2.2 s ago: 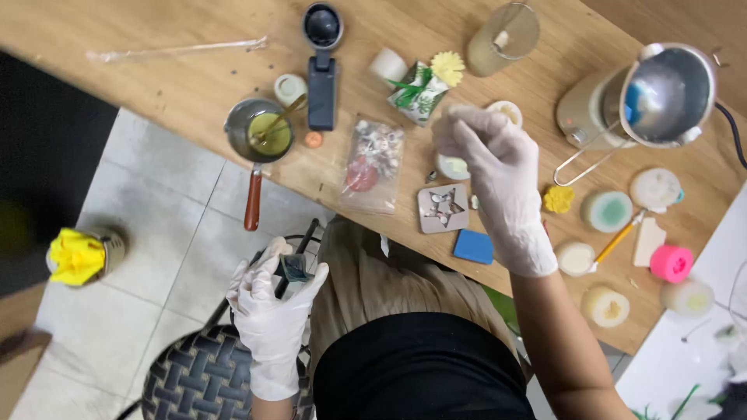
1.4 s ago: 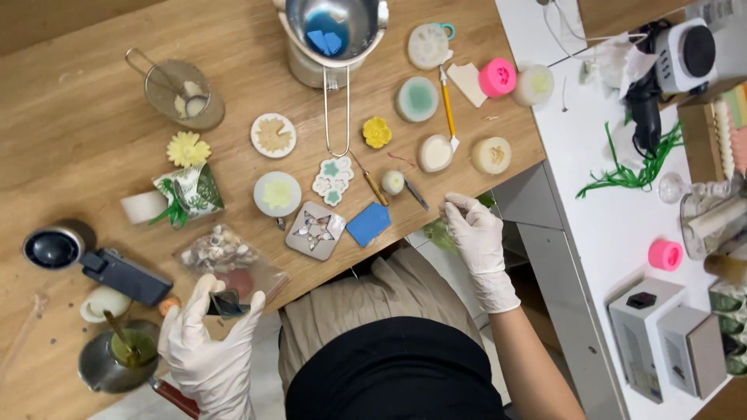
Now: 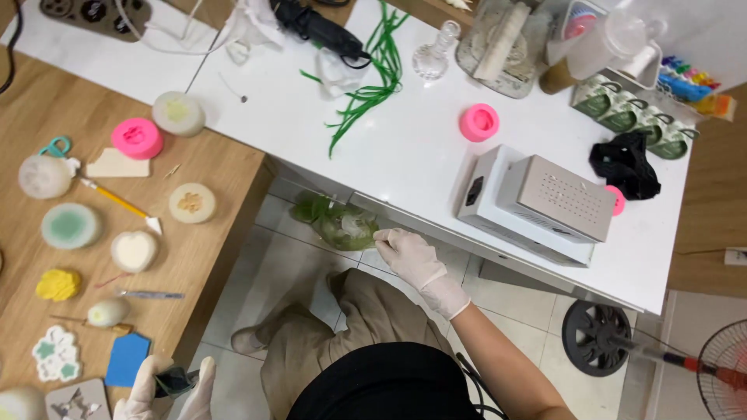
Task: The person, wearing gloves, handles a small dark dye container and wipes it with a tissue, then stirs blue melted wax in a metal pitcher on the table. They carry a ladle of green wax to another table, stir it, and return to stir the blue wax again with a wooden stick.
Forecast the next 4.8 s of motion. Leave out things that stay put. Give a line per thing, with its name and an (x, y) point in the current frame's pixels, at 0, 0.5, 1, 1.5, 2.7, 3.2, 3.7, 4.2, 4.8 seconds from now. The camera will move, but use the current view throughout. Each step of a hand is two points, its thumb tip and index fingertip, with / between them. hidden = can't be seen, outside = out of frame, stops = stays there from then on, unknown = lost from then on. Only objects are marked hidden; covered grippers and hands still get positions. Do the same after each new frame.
small zip bag of dark dye: (175, 381) (211, 406) outside outside outside outside outside outside outside
metal tweezers: (149, 294) (149, 294) (149, 294) (152, 290) outside outside outside outside outside
left hand: (209, 364)/(170, 366) (240, 386)/(195, 387) outside outside outside outside outside outside outside
right hand: (378, 244)/(377, 239) (371, 256)/(368, 250) (258, 295)/(254, 280) (164, 296)/(170, 285) outside outside outside outside outside

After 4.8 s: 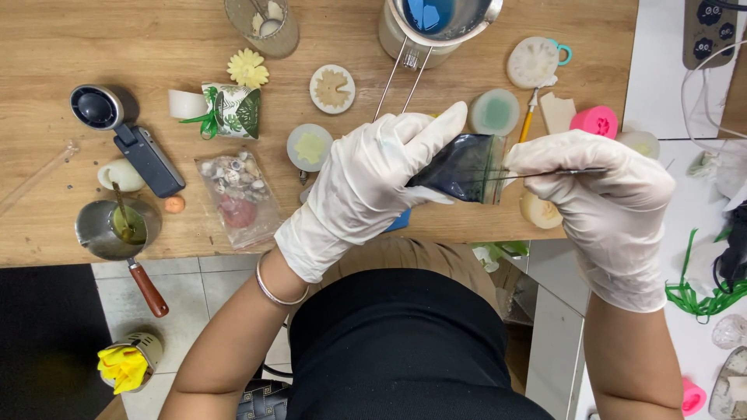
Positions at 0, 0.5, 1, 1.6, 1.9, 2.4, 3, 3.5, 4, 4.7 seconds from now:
small zip bag of dark dye: (461, 169) (468, 173) (478, 184) (487, 188) (479, 181) (460, 172) (453, 165) (445, 158) (423, 139) (340, 148)
metal tweezers: (543, 174) (508, 184) (501, 197) (515, 200) (531, 195) (524, 183) (538, 177) (540, 169) (562, 140) outside
left hand: (452, 195)/(463, 105) (461, 210)/(473, 111) (469, 218)/(488, 122) (477, 224)/(494, 121) (464, 222)/(483, 118) (447, 202)/(465, 119) (443, 202)/(456, 110) (440, 193)/(447, 107) (426, 179)/(420, 87) (355, 169)/(323, 111)
right hand: (527, 174)/(537, 159) (509, 187)/(524, 179) (502, 200)/(520, 191) (526, 199)/(542, 201) (558, 205)/(557, 204) (549, 196)/(558, 180) (536, 177)/(556, 170) (533, 169)/(550, 159) (564, 146)/(582, 137) outside

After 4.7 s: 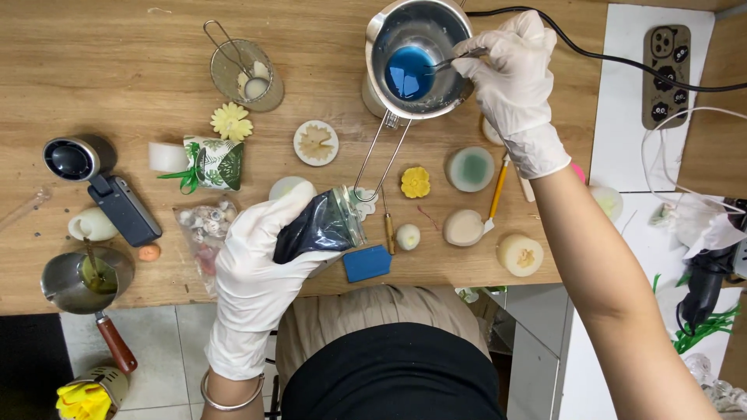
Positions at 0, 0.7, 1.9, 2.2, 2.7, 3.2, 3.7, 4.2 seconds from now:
small zip bag of dark dye: (320, 225) (373, 189) (410, 228) (420, 231) (408, 220) (348, 227) (334, 239) (334, 224)
metal tweezers: (461, 58) (505, 183) (469, 215) (474, 224) (498, 204) (449, 62) (436, 69) (456, 57)
left hand: (335, 243)/(304, 192) (388, 214)/(348, 149) (415, 231)/(415, 175) (417, 210)/(421, 207) (400, 197)/(400, 195) (333, 205)/(334, 206) (316, 219)/(317, 215) (310, 212)/(313, 214)
right hand: (457, 74)/(459, 59) (500, 172)/(522, 178) (469, 218)/(487, 206) (482, 232)/(495, 218) (513, 212)/(528, 205) (453, 67)/(458, 52) (452, 86)/(451, 68) (480, 70)/(480, 50)

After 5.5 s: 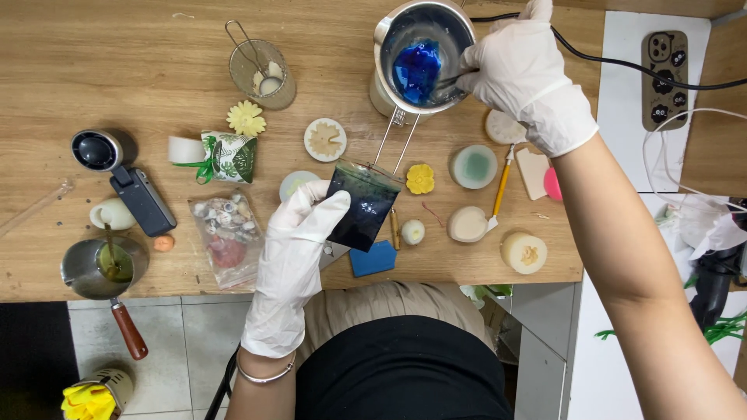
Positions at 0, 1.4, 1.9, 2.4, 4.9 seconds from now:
small zip bag of dark dye: (361, 207) (347, 212) (346, 219) (317, 247) (344, 263)
metal tweezers: (453, 79) (493, 66) (507, 78) (478, 103) (644, 257)
left hand: (341, 199)/(346, 190) (326, 206)/(332, 199) (332, 215)/(323, 194) (309, 244)/(308, 226) (358, 297)/(351, 260)
right hand: (460, 87)/(474, 69) (509, 69)/(504, 66) (533, 90)/(529, 84) (497, 124)/(497, 112) (631, 275)/(638, 267)

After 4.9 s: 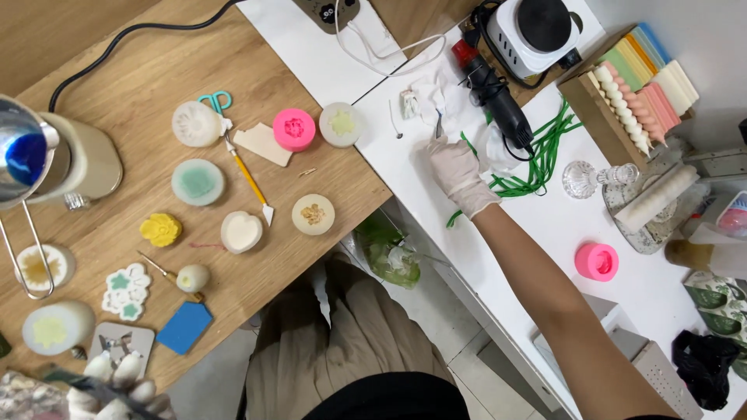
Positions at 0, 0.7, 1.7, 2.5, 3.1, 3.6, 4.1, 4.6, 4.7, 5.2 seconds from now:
small zip bag of dark dye: (79, 383) (370, 227) (250, 246) outside outside outside outside outside outside outside
metal tweezers: (438, 131) (423, 193) (305, 256) (41, 394) outside (12, 394) (13, 365) (200, 263) (210, 258) (88, 313)
white tissue: (441, 96) (410, 164) (289, 173) (112, 340) (48, 326) (36, 323) (15, 320) (45, 342) (53, 335) (77, 341)
left hand: (125, 398)/(105, 367) (370, 225)/(384, 213) (248, 256)/(256, 236) outside outside outside outside outside outside outside
right hand: (442, 153)/(442, 142) (433, 206)/(432, 207) (309, 272)/(302, 263) (37, 406)/(55, 394) outside (15, 410)/(21, 385) (24, 382)/(31, 360) (201, 281)/(218, 265) (211, 278)/(229, 262) (84, 334)/(102, 294)

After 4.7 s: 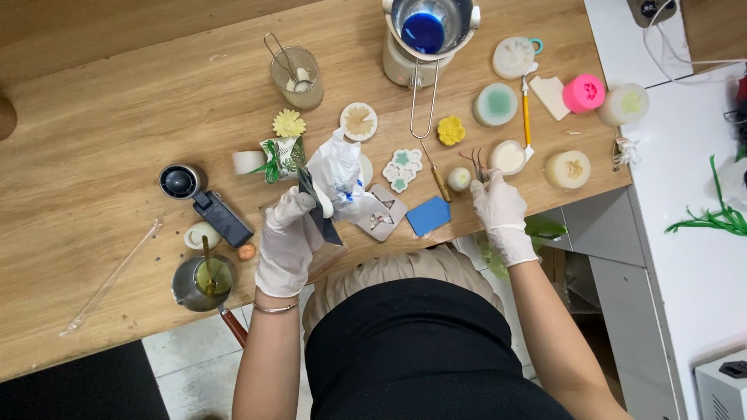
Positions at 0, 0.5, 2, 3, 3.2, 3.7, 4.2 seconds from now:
small zip bag of dark dye: (317, 208) (327, 213) (411, 183) outside outside outside outside
metal tweezers: (477, 168) (462, 162) stops
white tissue: (342, 175) (368, 186) (458, 148) stops
left hand: (302, 201)/(313, 203) (317, 203)/(333, 211) (409, 192)/(416, 178) outside outside outside outside
right hand: (473, 184)/(486, 178) (465, 171)/(476, 149) (438, 184)/(442, 171) outside outside outside outside

